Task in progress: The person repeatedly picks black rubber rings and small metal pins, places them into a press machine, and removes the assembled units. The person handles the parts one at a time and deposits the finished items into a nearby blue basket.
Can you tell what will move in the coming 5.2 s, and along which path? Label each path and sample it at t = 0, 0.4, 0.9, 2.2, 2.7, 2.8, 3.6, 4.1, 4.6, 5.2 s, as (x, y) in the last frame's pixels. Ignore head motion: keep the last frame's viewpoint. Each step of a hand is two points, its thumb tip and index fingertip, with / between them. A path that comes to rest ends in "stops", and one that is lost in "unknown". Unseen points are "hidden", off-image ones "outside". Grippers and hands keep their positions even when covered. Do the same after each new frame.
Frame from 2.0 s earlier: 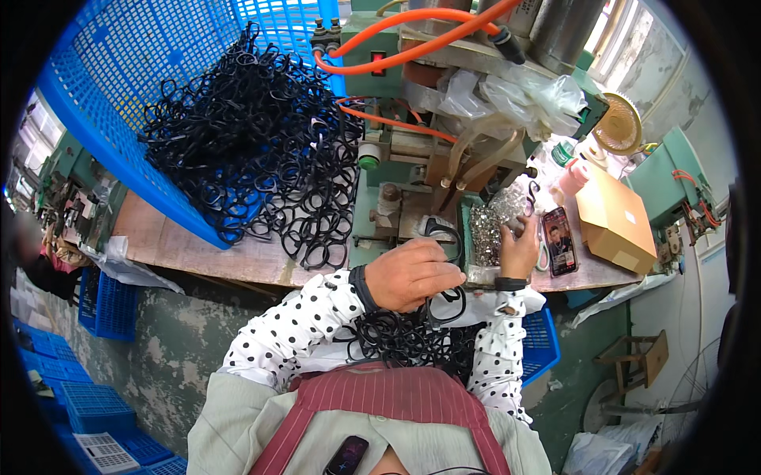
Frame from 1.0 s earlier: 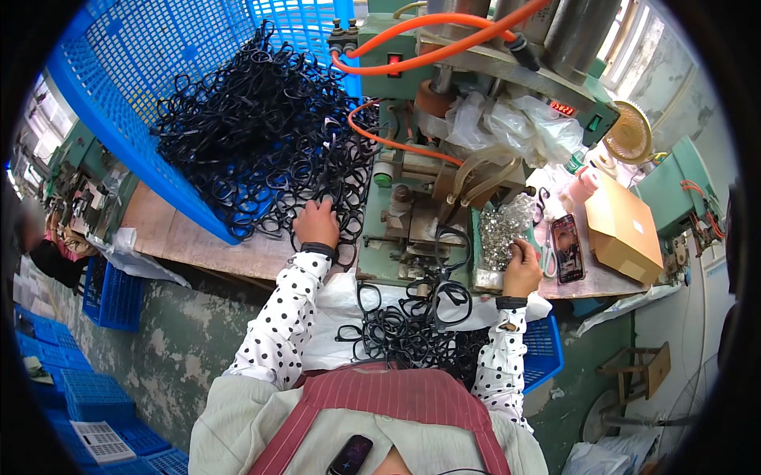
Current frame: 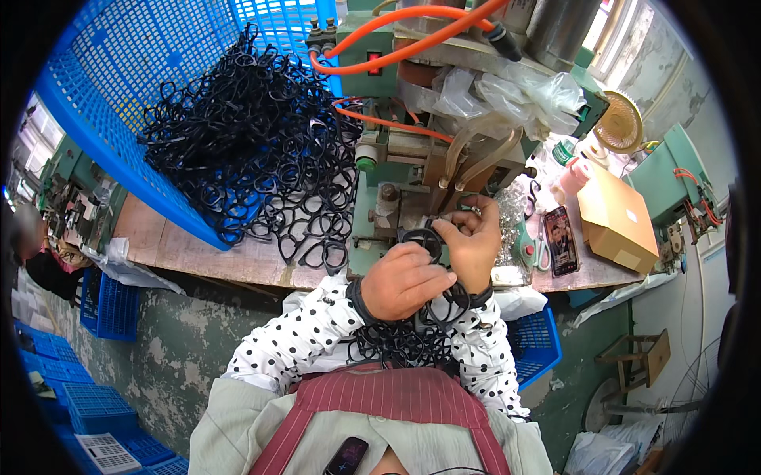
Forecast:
black plastic eyeglass frame: hidden hidden hidden (444, 265) (441, 284) (445, 277) (443, 273) (443, 273) (441, 274) hidden
black plastic eyeglass frame: hidden hidden hidden hidden hidden hidden hidden hidden (314, 245) (443, 280)
left hand: (432, 288)/(453, 275) (434, 290)/(461, 279) (436, 291)/(463, 277) (440, 281)/(458, 258) (435, 298)/(459, 287) (436, 290)/(463, 281) (340, 238)/(343, 223) (321, 203)/(313, 197) (327, 215)/(319, 223) (434, 289)/(458, 278)
right hand: (439, 219)/(463, 200) (486, 215)/(507, 200) (502, 236)/(504, 234) (447, 235)/(453, 216) (445, 218)/(468, 195) (480, 215)/(498, 199) (506, 234)/(507, 233) (501, 234)/(502, 228) (455, 234)/(456, 217) (479, 218)/(498, 200)

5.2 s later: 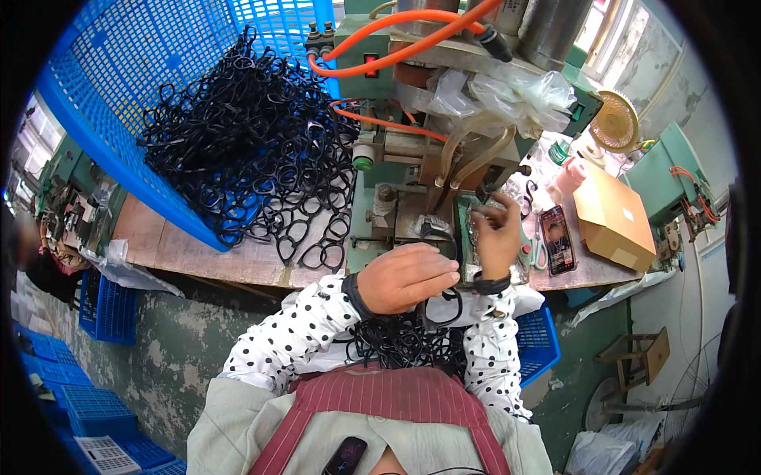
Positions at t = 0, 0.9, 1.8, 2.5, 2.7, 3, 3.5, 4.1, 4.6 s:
black plastic eyeglass frame: (441, 279) (423, 268) (435, 273) hidden hidden hidden hidden hidden hidden
black plastic eyeglass frame: hidden hidden (341, 199) (440, 275) (440, 272) (439, 273) (441, 275) (441, 275) hidden
black plastic eyeglass frame: hidden hidden hidden hidden hidden hidden hidden (399, 252) (425, 283)
left hand: (432, 287)/(456, 275) (307, 270)/(308, 262) (344, 206)/(343, 198) (434, 285)/(453, 272) (433, 287)/(454, 272) (430, 302)/(446, 275) (364, 175)/(355, 172) (392, 252)/(407, 236) (429, 300)/(449, 286)
right hand: (476, 217)/(494, 200) (498, 235)/(499, 233) (438, 231)/(460, 209) (494, 232)/(511, 218) (492, 248)/(499, 238) (485, 242)/(491, 239) (499, 238)/(503, 236) (476, 230)/(479, 218) (434, 215)/(457, 203)

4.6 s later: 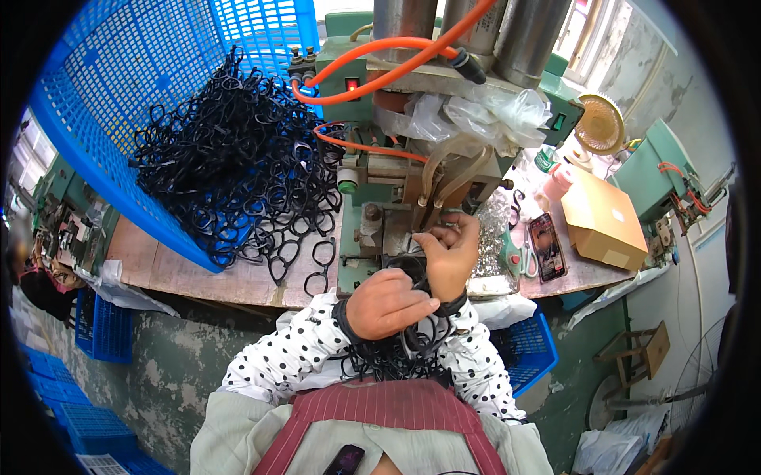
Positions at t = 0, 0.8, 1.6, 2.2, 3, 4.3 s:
black plastic eyeglass frame: (415, 297) (432, 288) (433, 288) (425, 289) hidden hidden
black plastic eyeglass frame: hidden hidden hidden (356, 244) (430, 291) (427, 287)
left hand: (418, 315)/(437, 301) (424, 313)/(446, 297) (306, 219)/(303, 213) (347, 242)/(347, 231) (416, 300)/(443, 289) (314, 218)/(312, 217)
right hand: (419, 232)/(442, 218) (486, 247)/(490, 248) (493, 249)/(494, 244) (429, 241)/(443, 225) (481, 257)/(488, 248) (467, 240)/(469, 229)

